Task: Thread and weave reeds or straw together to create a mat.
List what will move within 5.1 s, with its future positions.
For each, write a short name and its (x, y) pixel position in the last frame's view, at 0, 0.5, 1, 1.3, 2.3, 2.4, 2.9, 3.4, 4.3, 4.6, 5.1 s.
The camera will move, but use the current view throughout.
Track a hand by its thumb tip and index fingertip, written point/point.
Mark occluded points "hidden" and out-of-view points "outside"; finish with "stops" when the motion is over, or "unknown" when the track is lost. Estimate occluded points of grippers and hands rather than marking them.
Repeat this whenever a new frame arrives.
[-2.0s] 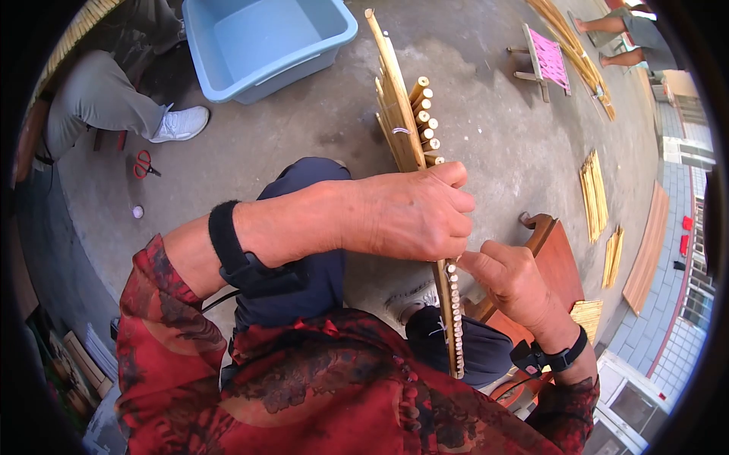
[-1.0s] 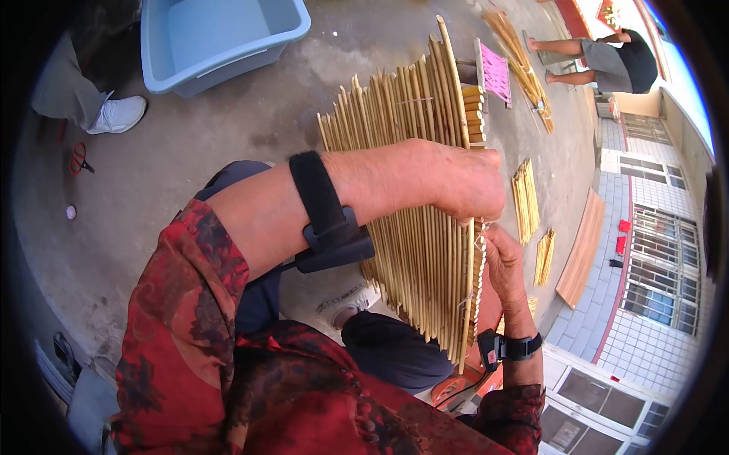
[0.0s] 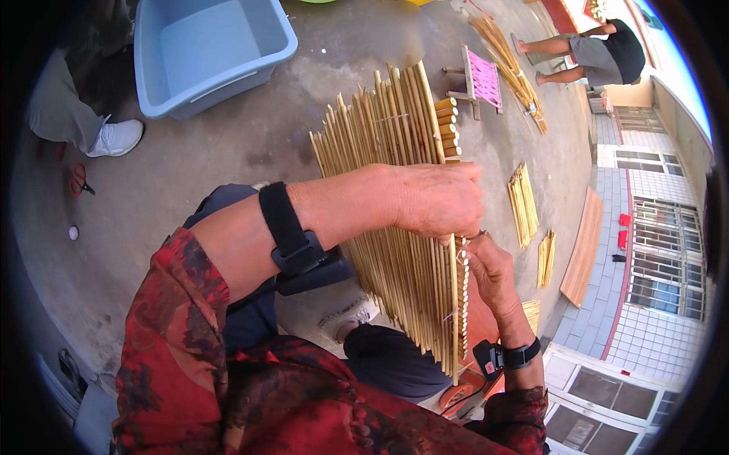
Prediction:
woven reed mat: (410, 222) (409, 224) (409, 225) (414, 223) (538, 238) (542, 242) (500, 268) (478, 261) (486, 280) (469, 253) (448, 215)
needle with white thread: (465, 241) (460, 241) hidden hidden hidden hidden hidden (559, 286) (559, 254) (617, 330) (457, 286)
left hand: (441, 244)/(445, 233) (437, 252)/(448, 236) (442, 245)/(454, 238) (446, 232)/(452, 226) (561, 177)/(554, 144) (556, 193)/(551, 160) (515, 228)/(513, 197) (506, 209)/(514, 178) (527, 233)/(533, 199) (528, 186)/(532, 156) (461, 189)/(476, 174)
right hand: (462, 254)/(463, 248) (461, 256)/(461, 231) (440, 265)/(451, 230) (452, 259)/(470, 215) (522, 312)/(529, 312) (525, 312)/(534, 309) (526, 276)/(532, 276) (510, 324)/(522, 322) (533, 285)/(546, 281) (636, 333)/(627, 330) (512, 380)/(507, 381)

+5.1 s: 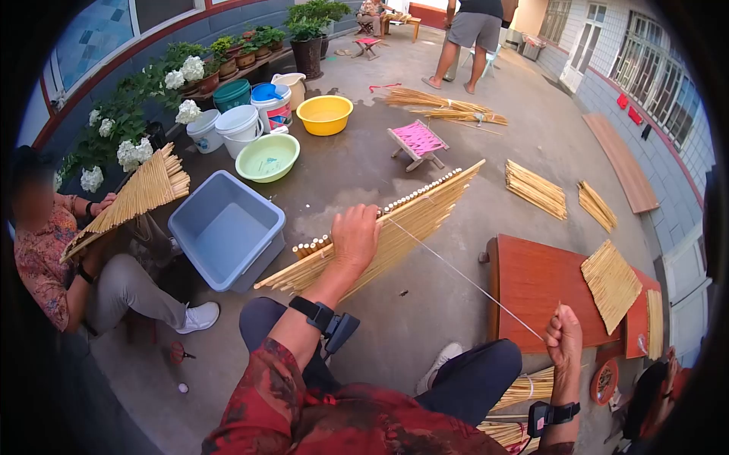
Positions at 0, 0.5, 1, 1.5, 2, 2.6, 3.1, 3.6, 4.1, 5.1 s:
woven reed mat: (382, 239) (408, 262) (413, 256) (412, 254) (410, 244) stops
needle with white thread: (469, 281) (424, 269) (415, 254) (423, 252) (405, 311) (441, 249) (413, 239) (412, 261) (418, 298) (432, 263)
left hand: (377, 221)/(374, 207) (405, 262)/(407, 244) (410, 252)/(412, 239) (411, 245)/(412, 235) (404, 226)/(402, 215) (411, 239)/(410, 229) (410, 236)/(408, 224) (408, 229)/(405, 216) (407, 225)/(404, 213) (411, 228)/(411, 214)
right hand: (586, 311)/(581, 316) (427, 271)/(429, 266) (417, 255)/(416, 254) (428, 258)/(422, 264) (424, 379)/(427, 378) (447, 252)/(442, 249) (412, 243)/(414, 243) (405, 288)/(405, 290) (431, 339)/(433, 336) (427, 283)/(419, 283)

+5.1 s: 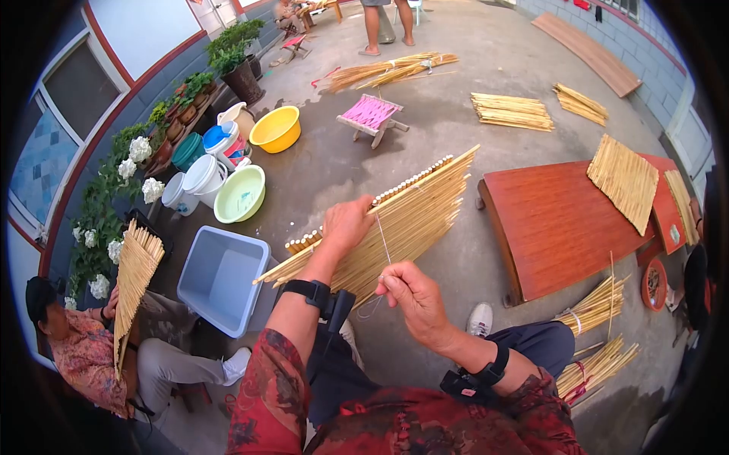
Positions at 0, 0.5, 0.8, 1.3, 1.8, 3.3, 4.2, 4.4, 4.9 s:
needle with white thread: (386, 256) (396, 260) (463, 227) (427, 243) (386, 231) (374, 220) stops
right hand: (387, 280)/(381, 281) (404, 286)/(399, 287) (510, 214)/(506, 204) (440, 243)/(431, 235) (394, 236)/(392, 233) (382, 227)/(379, 219) stops

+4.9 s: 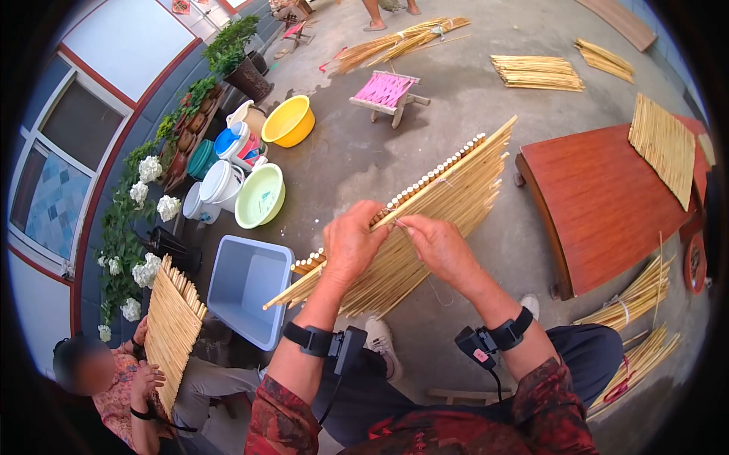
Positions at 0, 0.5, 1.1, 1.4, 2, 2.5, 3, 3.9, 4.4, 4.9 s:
woven reed mat: (401, 230) (402, 230) (401, 232) (405, 243) (406, 251) (406, 254) (410, 254) (410, 260) (420, 271) (438, 306)
needle with white thread: (399, 225) (399, 226) (401, 227) (415, 243) (427, 253) (430, 253) (432, 254) (425, 258) (461, 301) (492, 339)
left hand: (387, 227)/(381, 212) (387, 226)/(381, 211) (391, 231)/(386, 217) (397, 242)/(393, 227) (404, 249)/(401, 234) (405, 251)/(400, 237) (406, 255)/(404, 244) (411, 261)/(411, 246) (416, 281)/(417, 255) (450, 364)/(457, 336)
right hand: (411, 229)/(401, 219) (410, 228)/(402, 221) (410, 232)/(407, 225) (414, 241)/(416, 237) (436, 258)/(435, 258) (439, 262)/(439, 260) (439, 257)/(441, 257) (429, 255)/(432, 255) (446, 267)/(448, 267) (498, 335)/(490, 336)

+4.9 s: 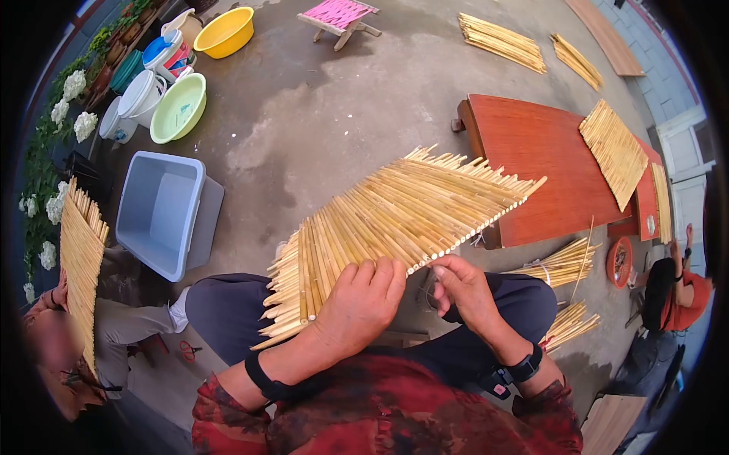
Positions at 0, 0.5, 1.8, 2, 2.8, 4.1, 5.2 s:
woven reed mat: (376, 227) (383, 222) (395, 213) (395, 211) (390, 209) (376, 207) (304, 275)
needle with white thread: (429, 273) (427, 278) (421, 258) (422, 258) (420, 254) (388, 226) (330, 297)
left hand: (387, 298)/(397, 266) (383, 303)/(393, 268) (401, 279)/(415, 248) (403, 280)/(413, 248) (401, 271)/(410, 244) (362, 221)/(373, 205) (308, 323)/(316, 312)
right hand: (438, 270)/(427, 270) (436, 272)/(427, 275) (427, 261)/(417, 262) (430, 261)/(420, 260) (421, 252)/(416, 255) (468, 255)/(474, 240) (333, 302)/(339, 300)

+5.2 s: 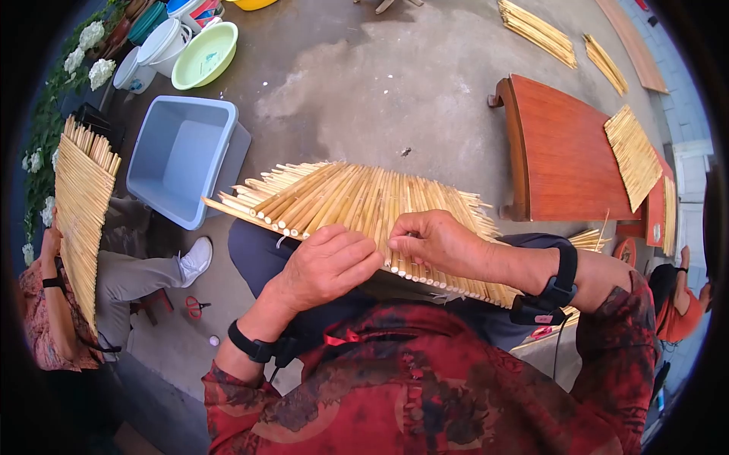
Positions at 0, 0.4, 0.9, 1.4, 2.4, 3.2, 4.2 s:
needle with white thread: (388, 245) (389, 243) (389, 175) (459, 150) (462, 118) (387, 209) (392, 199)
left hand: (367, 269)/(381, 256) (372, 273)/(386, 257) (368, 261)/(379, 247) (378, 232)/(383, 215) (374, 236)/(380, 221) (382, 238)/(383, 233) (363, 231)/(374, 218)
right hand: (394, 248)/(396, 248) (388, 243)/(395, 245) (393, 127)/(385, 148) (463, 79)/(454, 76) (513, 67)/(511, 72) (387, 208)/(380, 203) (399, 193)/(405, 191)

